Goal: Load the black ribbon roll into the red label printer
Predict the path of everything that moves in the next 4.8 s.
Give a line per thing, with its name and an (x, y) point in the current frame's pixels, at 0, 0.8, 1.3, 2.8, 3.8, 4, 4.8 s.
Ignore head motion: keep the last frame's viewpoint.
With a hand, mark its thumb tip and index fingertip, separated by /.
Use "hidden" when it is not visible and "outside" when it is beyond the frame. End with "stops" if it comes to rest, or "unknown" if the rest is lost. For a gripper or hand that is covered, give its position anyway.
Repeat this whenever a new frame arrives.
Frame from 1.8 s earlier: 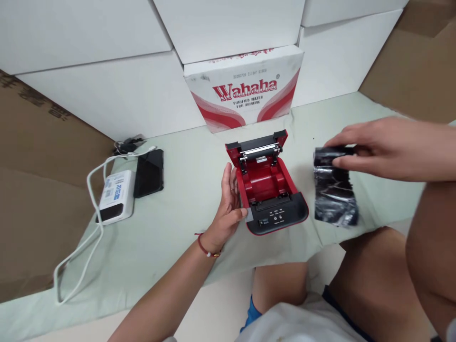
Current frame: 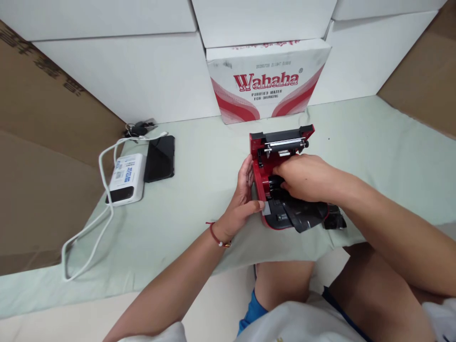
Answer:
black ribbon roll: (284, 183) (282, 182) hidden hidden hidden (294, 177) (281, 182)
left hand: (267, 206)/(252, 154) (251, 157)/(244, 125) (277, 199)/(290, 186) (266, 205)/(257, 161) (265, 205)/(255, 160) stops
right hand: (288, 183)/(279, 180) (315, 234)/(301, 224) (320, 238)/(302, 223) unknown

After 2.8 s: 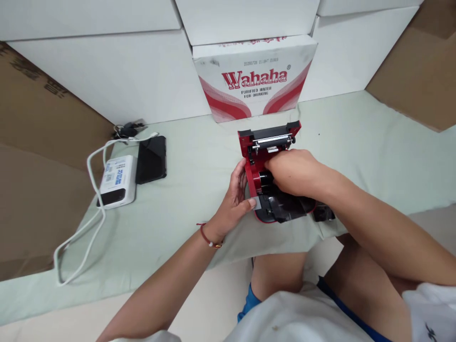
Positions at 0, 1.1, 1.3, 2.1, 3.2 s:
black ribbon roll: hidden hidden (282, 173) (270, 178) hidden
left hand: (256, 201)/(246, 159) (255, 201)/(244, 158) (255, 201)/(243, 157) (257, 201)/(242, 155) (255, 201)/(266, 193)

